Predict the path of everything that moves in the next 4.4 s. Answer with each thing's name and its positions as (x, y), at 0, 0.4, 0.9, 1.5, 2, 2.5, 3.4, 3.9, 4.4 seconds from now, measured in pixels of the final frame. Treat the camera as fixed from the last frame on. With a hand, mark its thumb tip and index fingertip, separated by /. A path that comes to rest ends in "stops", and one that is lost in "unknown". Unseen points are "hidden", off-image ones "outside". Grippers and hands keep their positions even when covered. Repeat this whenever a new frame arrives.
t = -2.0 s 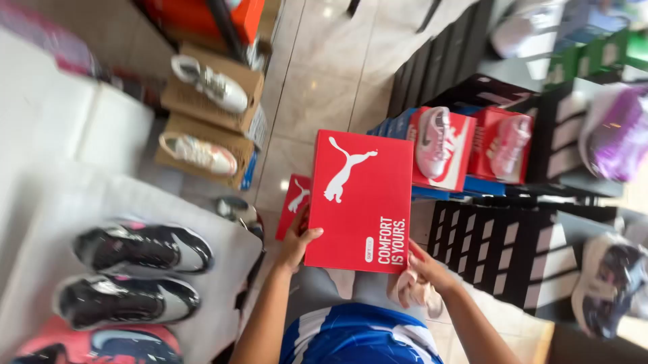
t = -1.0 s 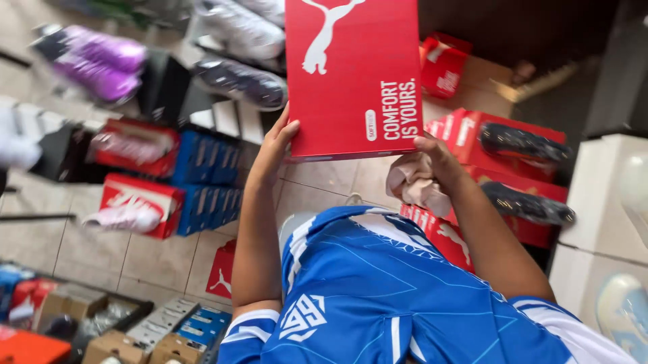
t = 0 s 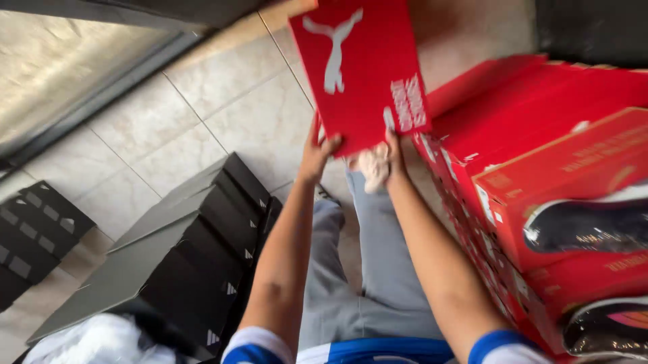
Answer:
red Puma shoebox: (359, 71) (372, 56) (366, 51) (360, 61) (359, 29) (359, 29) (359, 29) hidden hidden
beige cleaning cloth: (373, 167) (384, 108) (378, 90) (376, 91) (350, 222) (337, 341) outside outside outside
left hand: (344, 137)/(318, 112) (345, 83)/(332, 64) (334, 54)/(334, 45) (336, 64)/(334, 59) (334, 208)/(341, 198) (333, 349)/(306, 306) outside outside outside/(371, 363)
right hand: (391, 134)/(381, 140) (394, 73)/(390, 81) (393, 53)/(385, 51) (393, 56)/(389, 78) (353, 211)/(353, 187) outside/(337, 315) outside outside outside

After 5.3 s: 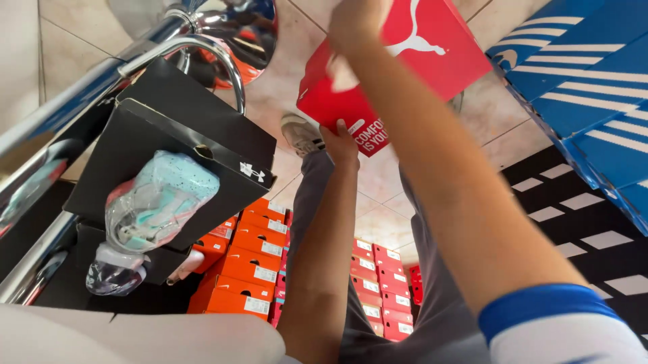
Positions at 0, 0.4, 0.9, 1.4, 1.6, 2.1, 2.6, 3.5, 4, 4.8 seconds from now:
beige cleaning cloth: (344, 71) (347, 42) (376, 66) (442, 31) (449, 68) (405, 92) (423, 82) (325, 183) (304, 123) (319, 216)
red Puma shoebox: (405, 66) (405, 66) (405, 66) (405, 66) (405, 66) (405, 66) (405, 66) (405, 66) (363, 81) (370, 115)
left hand: (337, 121)/(332, 119) (334, 113)/(328, 113) (335, 116)/(331, 112) (337, 120)/(332, 119) (340, 122)/(334, 120) (328, 129)/(324, 127) (319, 126)/(315, 124) (330, 171)/(327, 160) (271, 106)/(282, 95) (306, 187)/(326, 177)
right hand: (327, 38)/(340, 38) (300, 63)/(304, 54) (367, 92)/(356, 69) (468, 19)/(476, 25) (454, 58)/(475, 38) (401, 100)/(409, 75) (424, 92)/(454, 84) (320, 191)/(330, 160) (399, 89)/(436, 37) (472, 140)/(461, 101)

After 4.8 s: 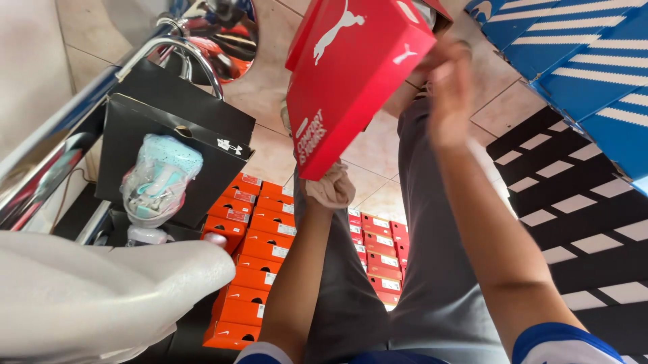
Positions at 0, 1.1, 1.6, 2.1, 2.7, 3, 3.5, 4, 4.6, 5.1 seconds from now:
beige cleaning cloth: (331, 186) (302, 67) (266, 69) (278, 48) (321, 68) (299, 69) (443, 149) (423, 113) (433, 239) outside
red Puma shoebox: (352, 76) (328, 67) (326, 57) (320, 62) (325, 65) (317, 58) (393, 50) (387, 51) (417, 146) outside
left hand: (316, 160)/(335, 149) (288, 154)/(263, 135) (274, 158)/(250, 138) (283, 160)/(258, 141) (283, 164)/(258, 141) (283, 159)/(255, 134) (351, 88)/(323, 57) (356, 59)/(336, 30) (347, 200)/(310, 140) outside
right hand: (438, 81)/(428, 47) (293, 107)/(303, 67) (264, 119)/(255, 87) (270, 99)/(259, 63) (306, 112)/(308, 87) (294, 117)/(292, 96) (427, 135)/(442, 120) (412, 98)/(413, 84) (422, 229)/(416, 198) outside

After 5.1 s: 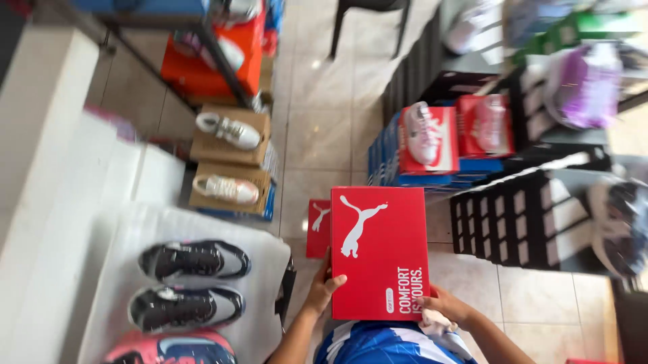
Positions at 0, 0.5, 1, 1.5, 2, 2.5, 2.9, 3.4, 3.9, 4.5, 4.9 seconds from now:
beige cleaning cloth: (436, 323) outside outside outside outside outside outside outside outside outside outside
red Puma shoebox: (379, 253) (551, 307) outside outside outside outside outside outside outside outside outside
left hand: (345, 278)/(336, 245) (481, 306)/(476, 254) outside outside outside outside outside outside outside outside outside
right hand: (418, 297)/(413, 288) outside/(491, 352) outside outside outside outside outside outside outside outside outside

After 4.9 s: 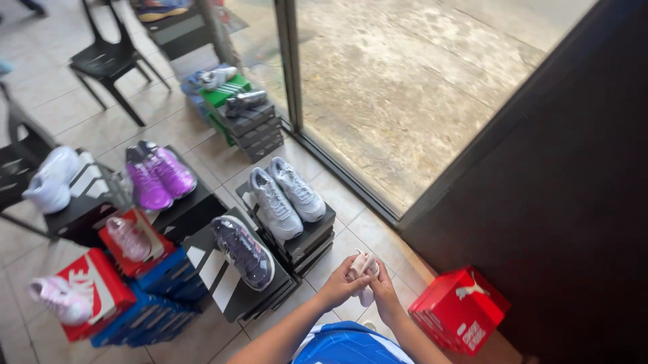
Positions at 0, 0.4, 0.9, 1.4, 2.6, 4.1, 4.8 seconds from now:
beige cleaning cloth: (363, 273) (334, 282) outside outside outside outside outside
left hand: (368, 280)/(366, 257) (331, 290)/(327, 273) outside outside outside outside outside
right hand: (372, 272)/(367, 255) (345, 290)/(340, 259) outside outside outside outside outside

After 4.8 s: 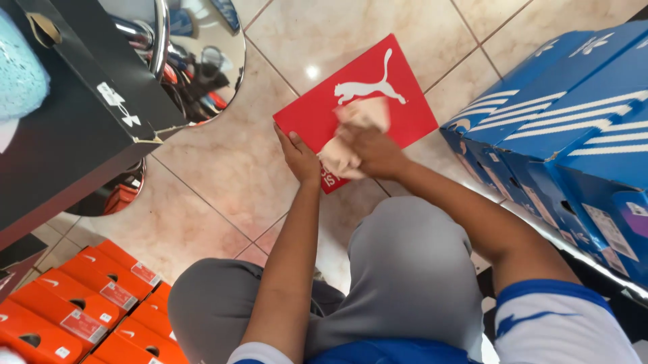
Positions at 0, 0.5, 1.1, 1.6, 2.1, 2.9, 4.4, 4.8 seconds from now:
beige cleaning cloth: (354, 131) (417, 79) (435, 76) (413, 56) (408, 133) (420, 101) (278, 173) (257, 124)
red Puma shoebox: (356, 109) (356, 109) (365, 85) (353, 78) (343, 80) (362, 76) (309, 97) (306, 102)
left hand: (292, 132)/(275, 122) (292, 127)/(276, 118) (314, 126)/(287, 102) (319, 134)/(304, 101) (330, 140)/(304, 123) (348, 111)/(311, 67) (245, 121)/(214, 84) (239, 130)/(211, 95)
right hand: (350, 155)/(344, 130) (417, 78)/(420, 81) (433, 76)/(426, 78) (402, 78)/(397, 74) (403, 135)/(400, 130) (420, 110)/(411, 105) (283, 172)/(266, 152) (263, 125)/(252, 102)

